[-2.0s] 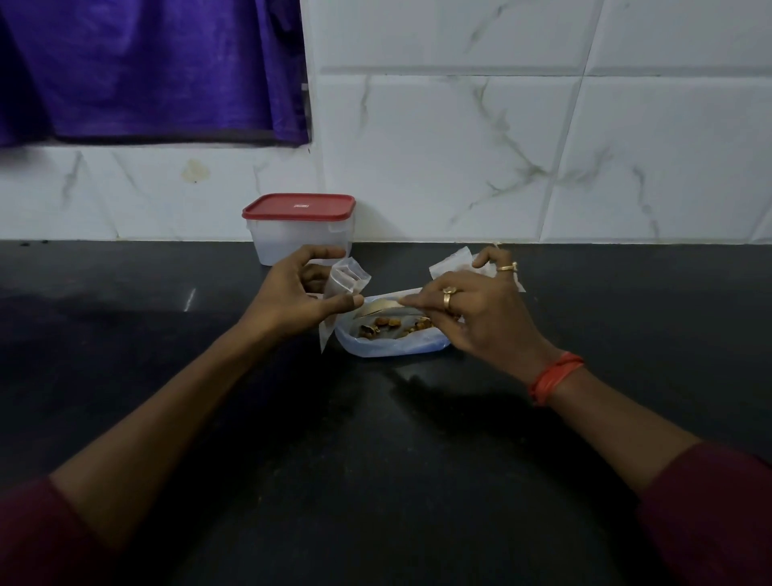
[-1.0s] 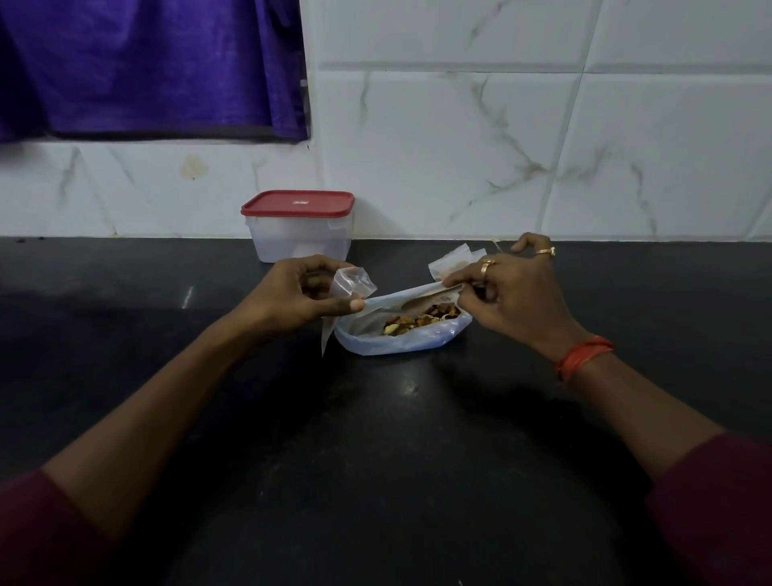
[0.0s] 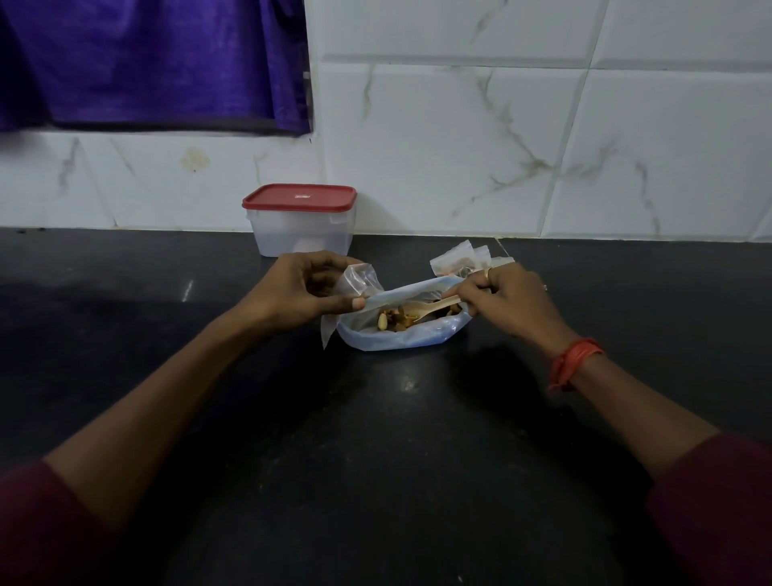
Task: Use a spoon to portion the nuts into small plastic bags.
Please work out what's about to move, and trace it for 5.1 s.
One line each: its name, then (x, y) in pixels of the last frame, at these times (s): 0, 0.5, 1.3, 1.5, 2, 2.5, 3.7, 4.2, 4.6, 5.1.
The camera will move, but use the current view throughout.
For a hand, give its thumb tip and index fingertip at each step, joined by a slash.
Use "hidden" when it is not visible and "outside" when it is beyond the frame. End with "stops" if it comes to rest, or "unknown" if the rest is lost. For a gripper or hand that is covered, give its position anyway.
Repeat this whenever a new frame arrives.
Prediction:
wooden spoon: (437, 306) (432, 306) (410, 266) (388, 262) (433, 286) (416, 298) (424, 306) (421, 273) (386, 268) (455, 285)
small clear zip bag: (351, 290) (350, 289) (352, 289) (347, 284) (326, 270) (340, 281) (345, 289) (352, 294) (348, 284) (347, 291)
left hand: (359, 303)/(362, 264) (361, 299)/(362, 259) (365, 300)/(371, 264) (359, 290)/(360, 272) (343, 278)/(330, 247) (349, 288)/(345, 261) (359, 297)/(360, 268) (372, 304)/(372, 264) (364, 294)/(366, 262) (364, 299)/(363, 264)
right hand: (462, 288)/(459, 314) (465, 291)/(460, 311) (454, 263)/(438, 276) (419, 271)/(407, 251) (456, 263)/(442, 265) (436, 291)/(427, 282) (449, 288)/(443, 300) (463, 255)/(447, 262) (414, 272)/(402, 253) (479, 252)/(468, 259)

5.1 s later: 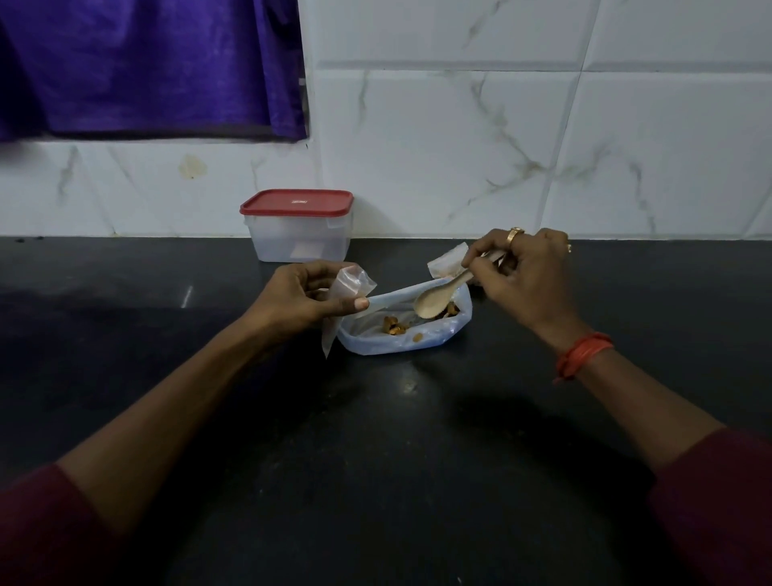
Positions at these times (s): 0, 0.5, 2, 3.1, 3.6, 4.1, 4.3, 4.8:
wooden spoon: (451, 288) (453, 310) (413, 302) (418, 314) (410, 315) (434, 285) (422, 271) (380, 260)
right hand: (474, 254)/(464, 261) (471, 265)/(468, 275) (446, 285)/(427, 285) (444, 297)/(423, 300) (435, 295)/(418, 308) (466, 268)/(447, 275) (464, 259)/(442, 262) (419, 268)/(404, 251)

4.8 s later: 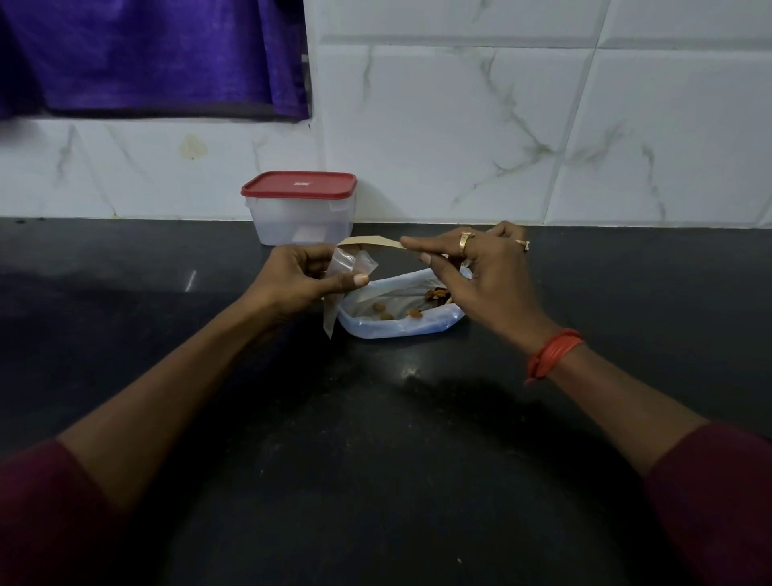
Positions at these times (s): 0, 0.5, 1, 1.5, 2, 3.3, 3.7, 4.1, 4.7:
wooden spoon: (384, 242) (398, 249) (441, 248) (435, 269) (419, 294) (445, 300) stops
small clear zip bag: (344, 275) (340, 274) (340, 272) (341, 273) (342, 265) (412, 288) (397, 285) (399, 282) (402, 296)
left hand: (360, 279)/(361, 257) (356, 272)/(357, 251) (356, 272)/(356, 249) (354, 271)/(354, 250) (356, 266)/(354, 238) (407, 325)/(415, 287) (402, 316)/(405, 286) (399, 312)/(399, 282) (387, 271)/(391, 265)
right hand: (423, 251)/(409, 233) (426, 253)/(418, 214) (479, 232)/(461, 230) (466, 252)/(451, 251) (446, 290)/(426, 278) (437, 254)/(426, 253) (408, 266)/(410, 238) (406, 277)/(405, 259) (411, 274)/(412, 261)

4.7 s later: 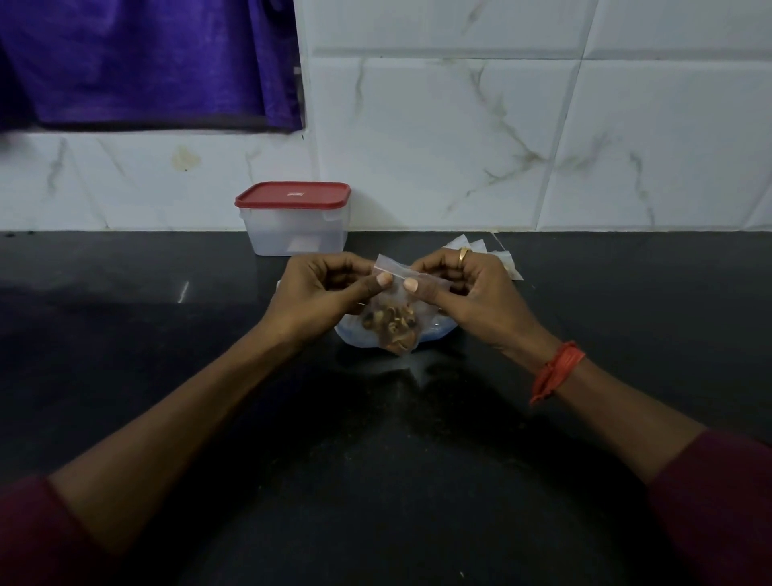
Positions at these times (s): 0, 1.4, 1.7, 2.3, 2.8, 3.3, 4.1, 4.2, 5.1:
small clear zip bag: (398, 306) (391, 308) (393, 308) (389, 307) (395, 316) (397, 327) (401, 301) (398, 288) (428, 226)
left hand: (383, 281)/(386, 275) (378, 274)/(377, 272) (377, 275)/(377, 272) (373, 271)/(372, 267) (386, 281)/(385, 275) (391, 286)/(390, 283) (365, 266)/(368, 263) (358, 257)/(359, 254) (313, 236)/(316, 239)
right hand: (406, 283)/(408, 270) (415, 285)/(419, 281) (416, 291)/(419, 284) (428, 289)/(429, 286) (409, 283)/(410, 270) (400, 287)/(404, 285) (428, 273)/(454, 289) (412, 297)/(431, 289) (440, 225)/(446, 225)

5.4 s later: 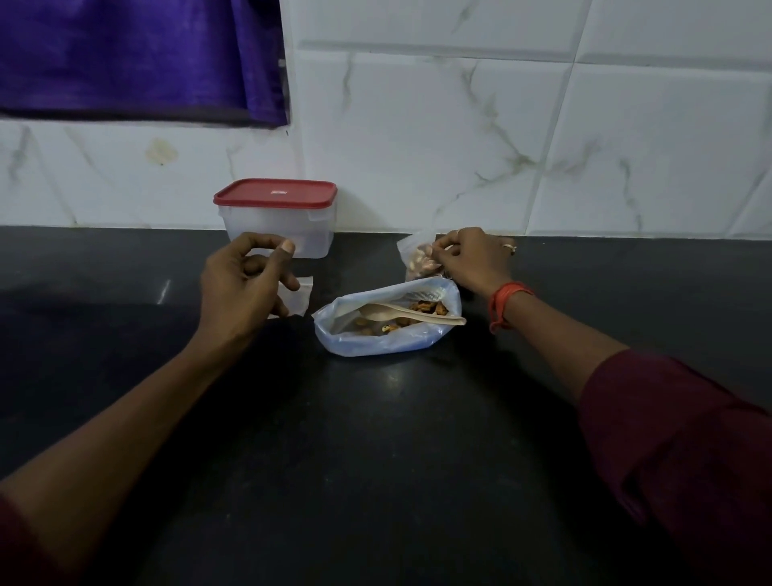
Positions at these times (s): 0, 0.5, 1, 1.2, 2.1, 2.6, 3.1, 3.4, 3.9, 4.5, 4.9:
wooden spoon: (410, 315) (410, 315) (410, 315) (410, 315) (410, 315) (410, 315) (410, 315) (410, 315) (411, 315) (411, 315) (395, 304)
small clear zip bag: (297, 296) (288, 295) (295, 264) (336, 259) (358, 261) (356, 271) (370, 282) (368, 286) (381, 302) (325, 287) (326, 297)
left hand: (286, 244)/(285, 241) (315, 296)/(298, 284) (293, 267)/(291, 260) (296, 230)/(306, 234) (375, 278)/(367, 270) (372, 282)/(378, 285) (378, 298)/(375, 304) (390, 313)/(388, 315) (405, 337)/(394, 253) (335, 258)/(339, 250) (347, 270)/(352, 269)
right hand: (426, 244)/(432, 251) (437, 232)/(434, 238) (408, 284)/(401, 273) (399, 272)/(405, 250) (387, 285)/(389, 270) (378, 296)/(387, 272) (409, 283)/(392, 280) (393, 306)/(391, 311) (381, 304)/(376, 277) (434, 322)/(447, 303) (421, 286)/(419, 278)

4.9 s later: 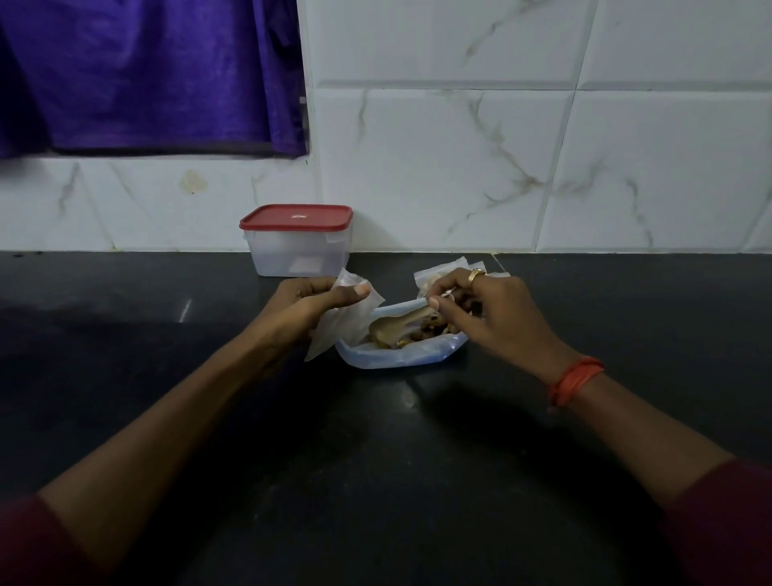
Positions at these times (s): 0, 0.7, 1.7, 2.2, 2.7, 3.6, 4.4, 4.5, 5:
wooden spoon: (408, 319) (426, 311) (447, 294) (447, 304) (443, 315) (403, 335) (459, 311) (462, 309) (448, 317)
left hand: (363, 289)/(368, 287) (361, 276)/(365, 276) (353, 271)/(365, 263) (359, 275)/(351, 272) (367, 296)/(370, 293) (373, 327)/(369, 298) (369, 326)/(373, 295) stops
right hand: (433, 302)/(431, 295) (448, 303)/(448, 304) (459, 307)/(469, 308) (440, 286)/(447, 300) (434, 296)/(434, 303) (399, 319)/(397, 315) (457, 277)/(470, 303) (469, 278)/(471, 305) (453, 291)/(453, 311)

